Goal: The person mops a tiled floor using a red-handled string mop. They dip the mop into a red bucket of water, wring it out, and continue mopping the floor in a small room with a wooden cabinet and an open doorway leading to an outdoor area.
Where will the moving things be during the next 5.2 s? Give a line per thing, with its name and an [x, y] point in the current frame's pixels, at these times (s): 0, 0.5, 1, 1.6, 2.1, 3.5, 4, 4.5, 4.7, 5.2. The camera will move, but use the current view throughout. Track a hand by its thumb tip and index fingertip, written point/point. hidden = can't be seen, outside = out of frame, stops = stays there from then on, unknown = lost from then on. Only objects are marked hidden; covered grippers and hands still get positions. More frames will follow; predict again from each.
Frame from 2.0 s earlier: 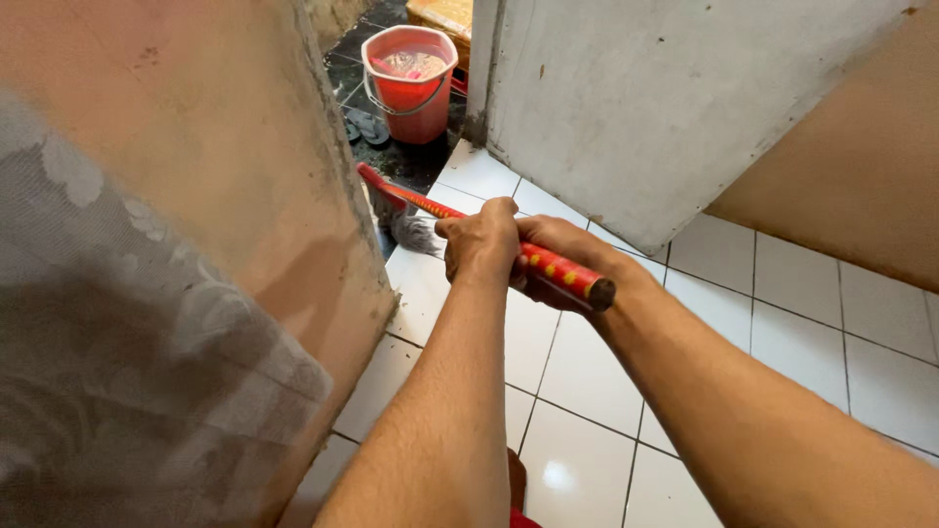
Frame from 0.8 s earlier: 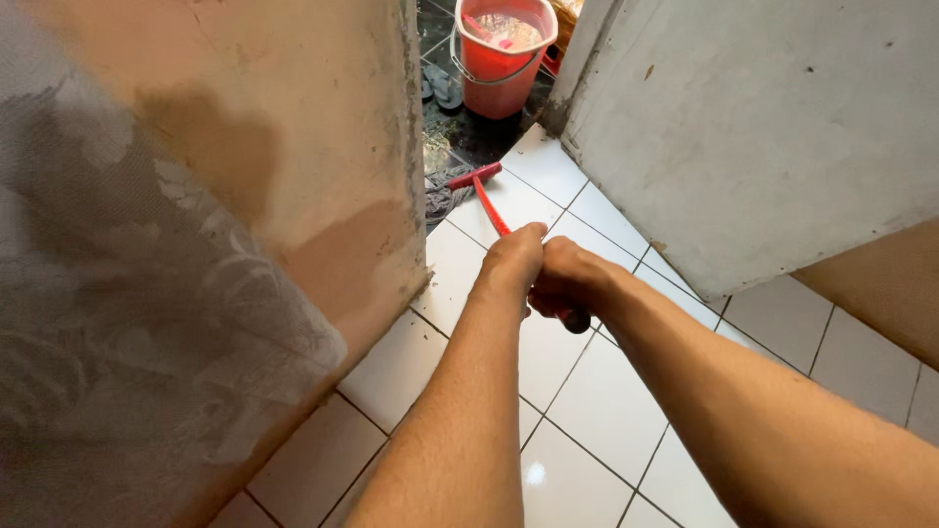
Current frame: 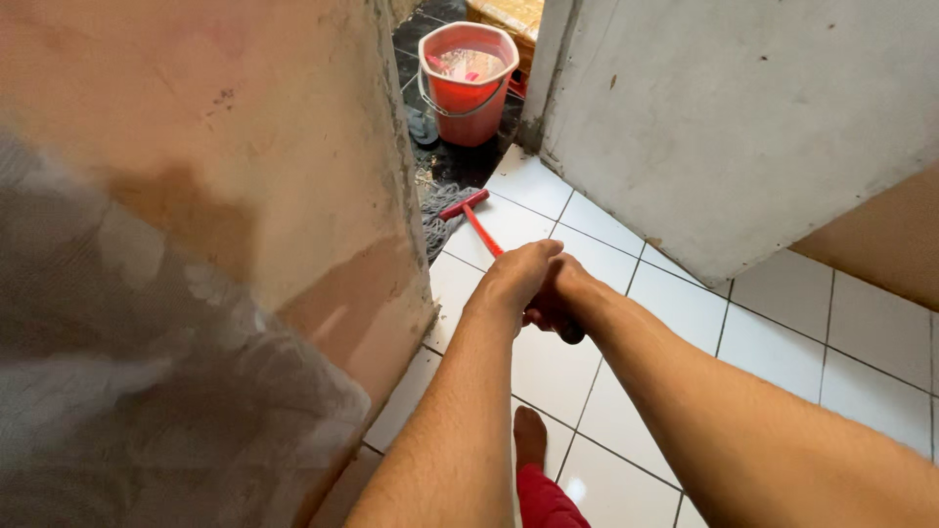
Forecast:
red-handled string mop: [490, 245] [523, 170] [494, 227] [470, 263] [519, 185] [543, 195] [489, 249] [505, 220] [516, 227] [512, 200]
left hand: [555, 244]/[555, 279] [555, 159]/[556, 190] [538, 218]/[534, 245] [553, 227]/[542, 260] [571, 163]/[566, 187] [588, 179]/[575, 212] [552, 217]/[539, 246] [623, 128]/[607, 161] [663, 113]/[629, 141] [666, 95]/[625, 87]
right hand: [514, 282]/[521, 291] [540, 199]/[544, 205] [526, 266]/[545, 276] [525, 284]/[538, 290] [549, 214]/[545, 212] [569, 231]/[568, 227] [540, 306]/[549, 310] [580, 192]/[591, 214] [574, 219]/[598, 211] [587, 153]/[590, 159]

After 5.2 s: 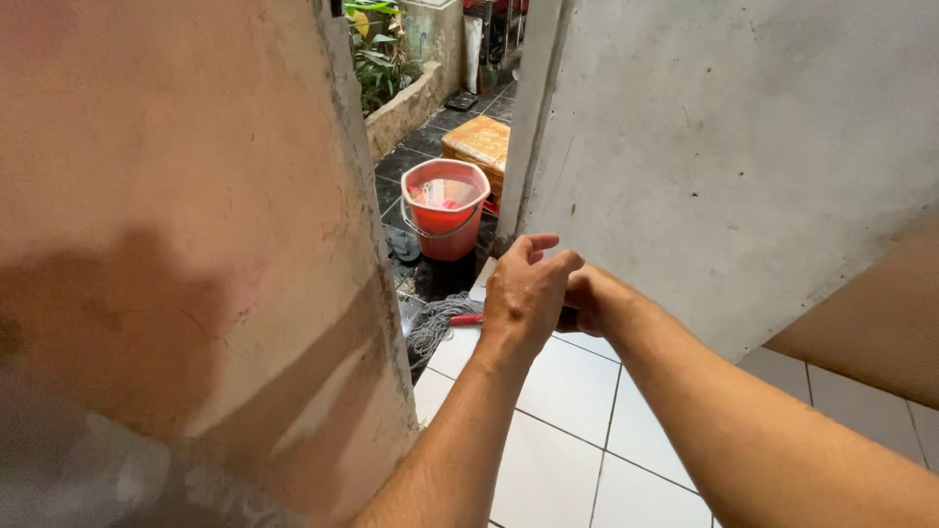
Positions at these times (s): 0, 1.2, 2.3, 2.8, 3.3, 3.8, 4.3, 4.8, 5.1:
red-handled string mop: [472, 318] [479, 277] [585, 148] [508, 158] [521, 99] outside [400, 30] [415, 77] [414, 101]
left hand: [578, 251]/[552, 236] [502, 148]/[499, 203] [610, 103]/[589, 92] [514, 173]/[500, 177] [539, 18]/[526, 24] outside outside [421, 64]/[414, 79] [419, 92]/[411, 102]
right hand: [534, 277]/[537, 281] [434, 334]/[437, 323] [523, 189]/[528, 195] [512, 105]/[510, 104] [494, 93]/[492, 86] outside [383, 2]/outside [415, 102]/[412, 106] [411, 122]/[408, 127]

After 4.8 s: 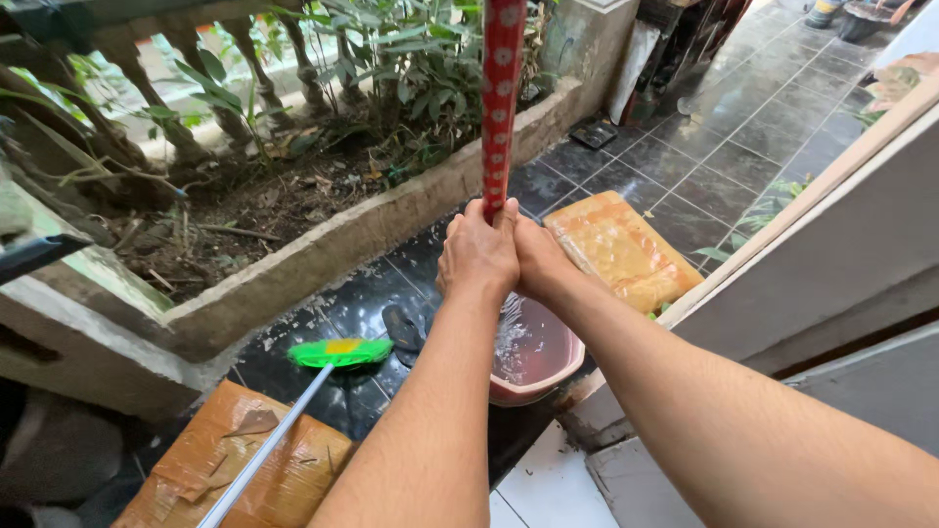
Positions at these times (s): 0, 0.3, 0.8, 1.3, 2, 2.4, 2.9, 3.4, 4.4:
red-handled string mop: [496, 191] [485, 213] [423, 232] [440, 240] [384, 243] [385, 301] [375, 314] [385, 285] [381, 353]
left hand: [511, 197]/[491, 206] [496, 218]/[478, 218] [438, 239]/[430, 245] [458, 247]/[448, 250] [413, 248]/[397, 262] [464, 293]/[460, 281] [462, 282]/[453, 274] [466, 272]/[465, 263] [468, 265]/[458, 259]
right hand: [484, 222]/[479, 223] [471, 244]/[465, 244] [448, 283]/[451, 262] [453, 288]/[456, 268] [464, 276]/[464, 270] [467, 281]/[467, 271] [490, 256]/[503, 249] [499, 246]/[510, 246] [472, 240]/[482, 225]

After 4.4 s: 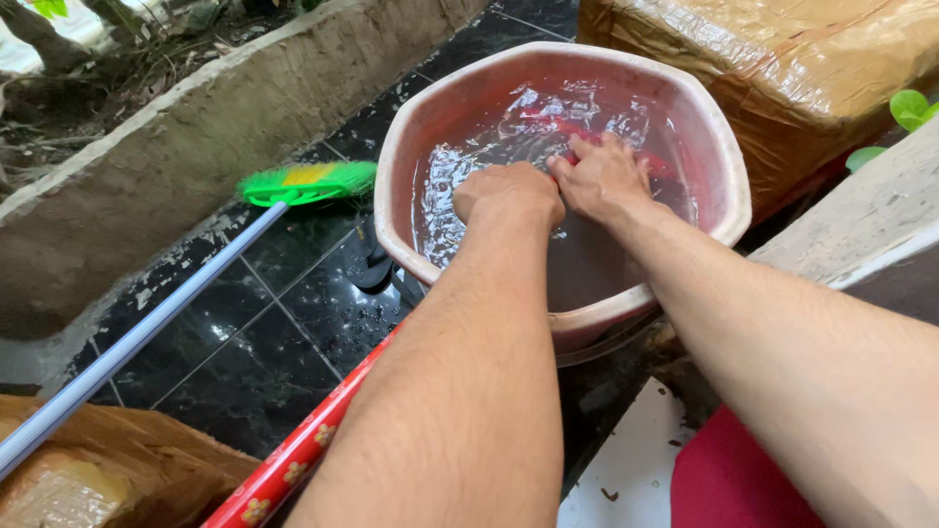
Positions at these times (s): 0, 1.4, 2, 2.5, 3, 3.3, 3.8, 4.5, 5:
red-handled string mop: [359, 384] [544, 199] [561, 303] [570, 256] [590, 327] [612, 325] [613, 304] [616, 322] [577, 320]
left hand: [542, 201]/[521, 192] [534, 145]/[539, 214] [594, 222]/[626, 241] [560, 87]/[613, 125] [619, 182]/[647, 213] [649, 197]/[671, 228] [647, 128]/[684, 153] [660, 199]/[596, 196] [671, 130]/[620, 120]
right hand: [551, 158]/[572, 130] [584, 145]/[569, 151] [571, 160]/[565, 183] [617, 124]/[605, 161] [601, 190]/[589, 178] [564, 199]/[566, 173] [713, 83]/[668, 120] [592, 150]/[595, 127] [621, 50]/[583, 103]

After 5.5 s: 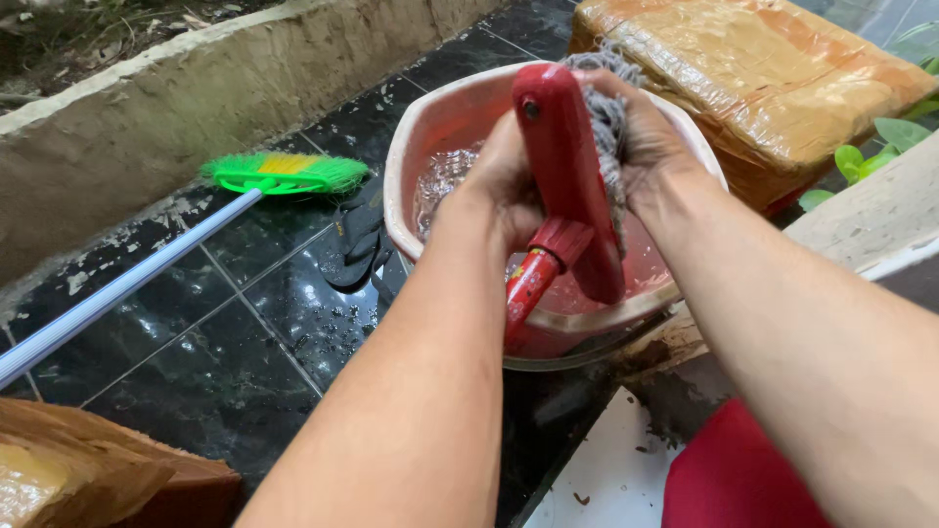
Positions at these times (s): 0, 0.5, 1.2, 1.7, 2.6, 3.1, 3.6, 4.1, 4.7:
red-handled string mop: [528, 286] [561, 275] [565, 266] [531, 289] [584, 279] [594, 281] [501, 287] [491, 276] [511, 309]
left hand: [604, 116]/[604, 138] [595, 165]/[577, 176] [605, 124]/[554, 150] [578, 81]/[597, 118] [620, 191]/[606, 195] [609, 187]/[580, 207] [503, 117]/[560, 169] [592, 200]/[595, 242] [598, 222]/[571, 287]
right hand: [582, 70]/[566, 86] [522, 122]/[522, 98] [555, 34]/[530, 92] [585, 67]/[568, 79] [556, 139]/[563, 130] [532, 152]/[523, 127] [530, 71]/[522, 48] [640, 56]/[660, 26] [619, 115]/[681, 33]

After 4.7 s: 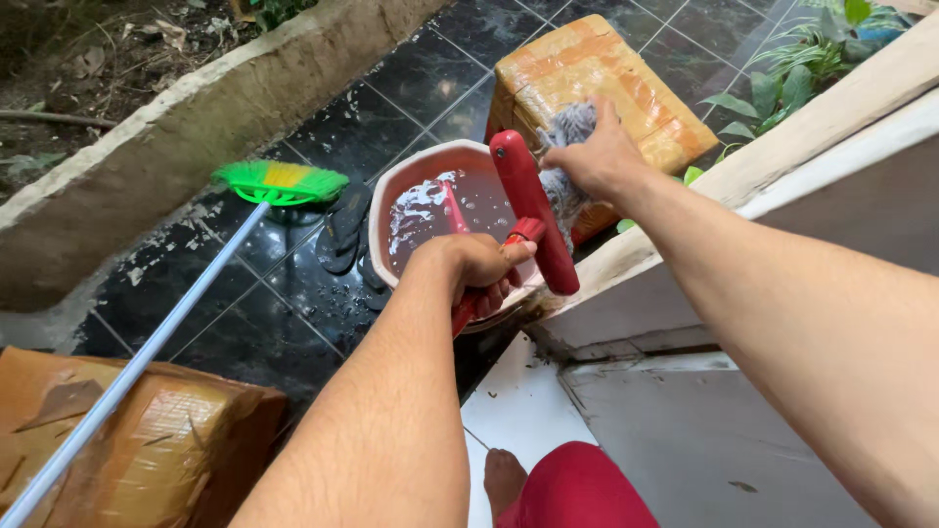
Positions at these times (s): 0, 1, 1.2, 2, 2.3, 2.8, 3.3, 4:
red-handled string mop: [469, 305] [418, 356] [497, 364] outside outside outside outside outside
left hand: [527, 246]/[509, 289] [549, 418]/[538, 390] [588, 466]/[576, 432] outside outside outside outside outside
right hand: [545, 162]/[595, 88] [556, 354]/[517, 306] [605, 506]/[539, 428] outside outside unknown

